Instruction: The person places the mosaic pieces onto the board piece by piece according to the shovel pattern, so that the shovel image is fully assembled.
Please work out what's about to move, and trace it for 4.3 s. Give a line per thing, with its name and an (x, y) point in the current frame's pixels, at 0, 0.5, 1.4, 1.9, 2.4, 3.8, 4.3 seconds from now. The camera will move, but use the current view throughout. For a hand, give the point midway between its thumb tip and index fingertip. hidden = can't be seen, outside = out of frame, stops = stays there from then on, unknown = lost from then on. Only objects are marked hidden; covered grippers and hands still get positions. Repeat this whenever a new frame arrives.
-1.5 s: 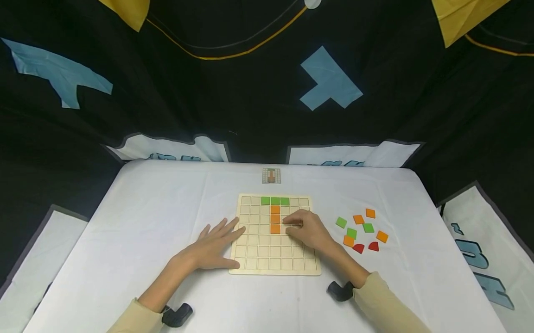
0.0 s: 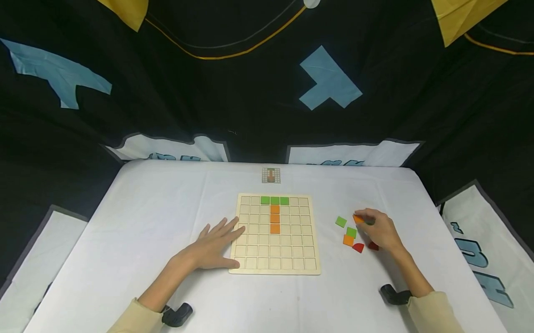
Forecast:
orange square tile: (358, 219) (357, 218) (311, 224) (283, 239) (278, 240) stops
right hand: (349, 218) (350, 218) (304, 224) (275, 239) (270, 239) (270, 239) (295, 233)

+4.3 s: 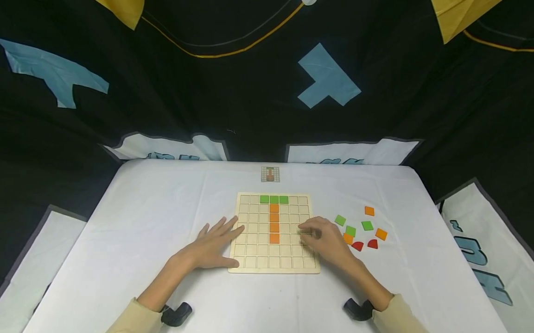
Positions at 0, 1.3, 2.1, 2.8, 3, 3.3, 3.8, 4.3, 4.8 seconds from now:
orange square tile: (370, 211) (369, 211) (361, 210) (309, 227) (297, 237) (293, 240) (287, 241) stops
right hand: (294, 232) (362, 212) (355, 211) (304, 227) (292, 236) (287, 239) (282, 239) stops

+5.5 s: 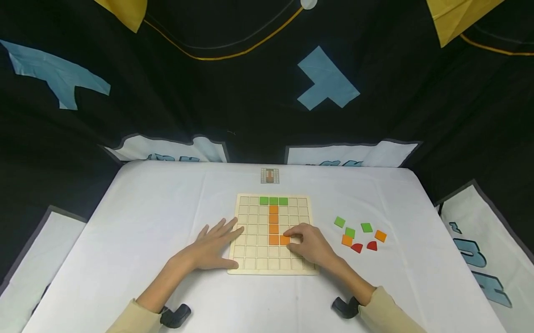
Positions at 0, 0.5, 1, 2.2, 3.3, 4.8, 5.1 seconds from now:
orange square tile: (380, 236) (380, 236) (380, 236) (373, 230) (289, 230) (262, 241) (263, 240)
right hand: (280, 240) (305, 232) (359, 230) (366, 230) (284, 229) (255, 240) (255, 239)

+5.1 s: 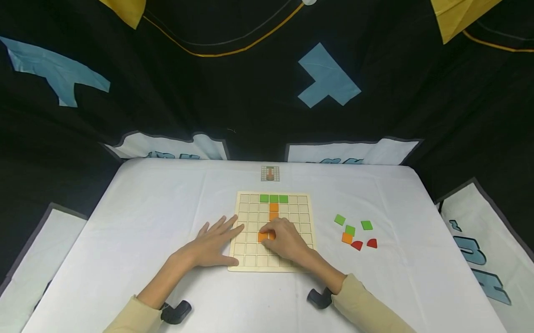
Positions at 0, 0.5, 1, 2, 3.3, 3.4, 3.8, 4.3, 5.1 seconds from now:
orange square tile: (347, 238) (347, 238) (347, 238) (347, 238) (348, 237) (348, 238) (344, 238) (309, 239) (277, 249)
right hand: (255, 236) (256, 237) (272, 226) (342, 226) (342, 238) (342, 238) (339, 238) (304, 239) (273, 249)

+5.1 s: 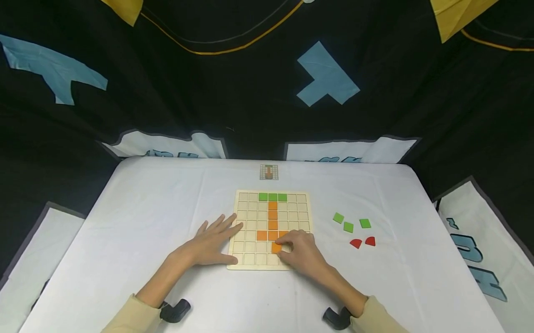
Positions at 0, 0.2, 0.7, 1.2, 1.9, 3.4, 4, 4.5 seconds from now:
green square tile: (348, 227) (348, 227) (348, 227) (348, 227) (348, 227) (293, 242) (285, 248) (284, 247)
right hand: (272, 247) (269, 246) (267, 246) (288, 234) (344, 227) (286, 241) (279, 247) (278, 247)

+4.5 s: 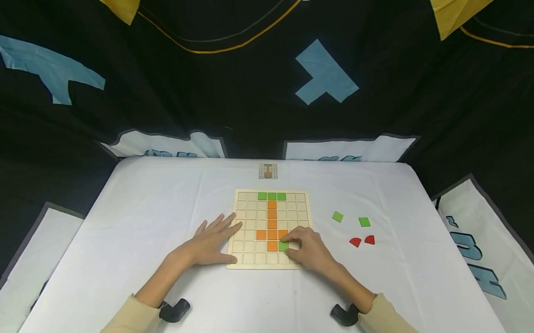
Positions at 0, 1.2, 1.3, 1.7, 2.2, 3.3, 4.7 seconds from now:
green square tile: (337, 216) (337, 217) (337, 217) (320, 219) (281, 234) (261, 246) (261, 246)
right hand: (277, 246) (331, 216) (331, 216) (314, 218) (276, 233) (255, 245) (308, 224)

